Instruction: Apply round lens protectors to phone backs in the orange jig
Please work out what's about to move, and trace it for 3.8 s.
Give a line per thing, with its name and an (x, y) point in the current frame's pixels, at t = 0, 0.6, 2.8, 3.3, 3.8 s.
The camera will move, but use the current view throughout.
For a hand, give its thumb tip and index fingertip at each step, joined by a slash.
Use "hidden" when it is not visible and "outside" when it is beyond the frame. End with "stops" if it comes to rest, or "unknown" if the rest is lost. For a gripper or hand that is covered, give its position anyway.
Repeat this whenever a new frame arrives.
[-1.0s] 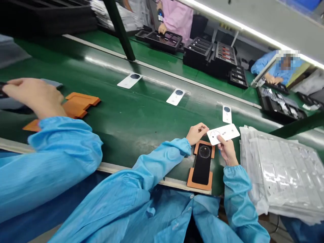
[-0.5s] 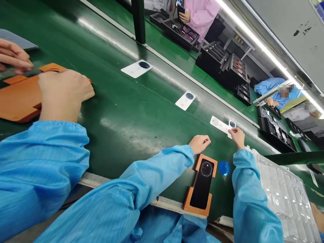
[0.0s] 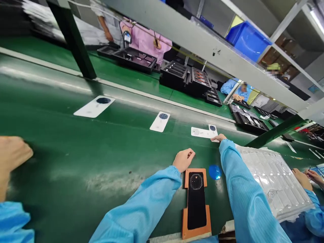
white phone back cover: (213, 132) hidden hidden hidden (191, 149)
round lens protector: hidden hidden (224, 191) (219, 184) (217, 180)
left hand: (193, 153)/(193, 157) (198, 159)/(197, 149) unknown
right hand: (214, 134)/(216, 135) (208, 157)/(206, 158) (224, 201)/(221, 188) (219, 191)/(217, 182) (220, 181)/(216, 179)

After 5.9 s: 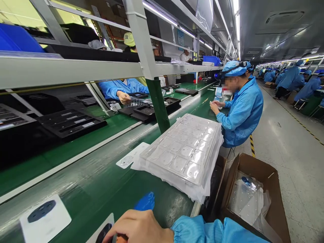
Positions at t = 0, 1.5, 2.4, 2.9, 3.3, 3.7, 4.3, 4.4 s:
white phone back cover: hidden hidden (129, 231) (113, 232) outside outside outside outside

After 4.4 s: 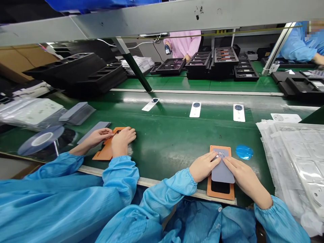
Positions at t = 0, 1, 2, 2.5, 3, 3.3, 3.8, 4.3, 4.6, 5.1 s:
white phone back cover: (222, 167) (224, 173) (241, 124) (239, 116) stops
white phone back cover: (239, 113) (239, 113) (239, 113) (244, 110) (248, 108) (245, 99) (199, 142) (188, 145) (199, 130) (201, 126)
left hand: (215, 166)/(221, 160) (212, 178)/(221, 164) (220, 122)/(217, 124) (215, 123)/(215, 125) (217, 122)/(218, 124) (215, 120)/(215, 116) (200, 143)/(201, 143) (191, 145)/(189, 145) (198, 131)/(195, 132) (200, 127)/(196, 128)
right hand: (233, 168)/(222, 160) (234, 178)/(223, 163) (230, 117)/(233, 117) (231, 100)/(234, 100) (244, 97)/(246, 96) (241, 97)/(243, 96) (247, 159)/(245, 160) outside unknown

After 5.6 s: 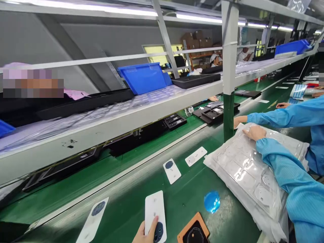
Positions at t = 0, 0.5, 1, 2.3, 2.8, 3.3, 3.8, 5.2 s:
white phone back cover: (155, 215) (154, 215) (141, 222) (175, 219) (184, 224) (178, 216) outside outside
left hand: (155, 214)/(153, 221) (154, 215)/(155, 218) (148, 216)/(148, 213) (179, 223)/(187, 214) (187, 230)/(192, 217) (178, 224)/(188, 217) outside/(195, 237) outside/(204, 238)

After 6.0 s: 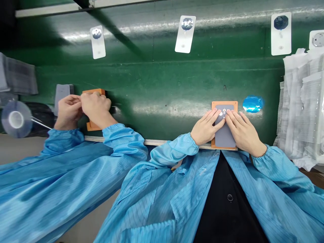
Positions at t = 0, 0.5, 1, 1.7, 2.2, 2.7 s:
white phone back cover: (225, 126) (227, 126) (240, 114) (226, 126) stops
left hand: (214, 128)/(226, 119) (219, 121)/(222, 109) (226, 118)/(220, 100) (215, 125)/(224, 117) (214, 130)/(222, 120) (214, 135)/(222, 124)
right hand: (231, 129)/(224, 116) (232, 124)/(224, 116) (240, 117)/(232, 104) (233, 124)/(222, 115) (235, 131)/(225, 118) (234, 136)/(225, 121)

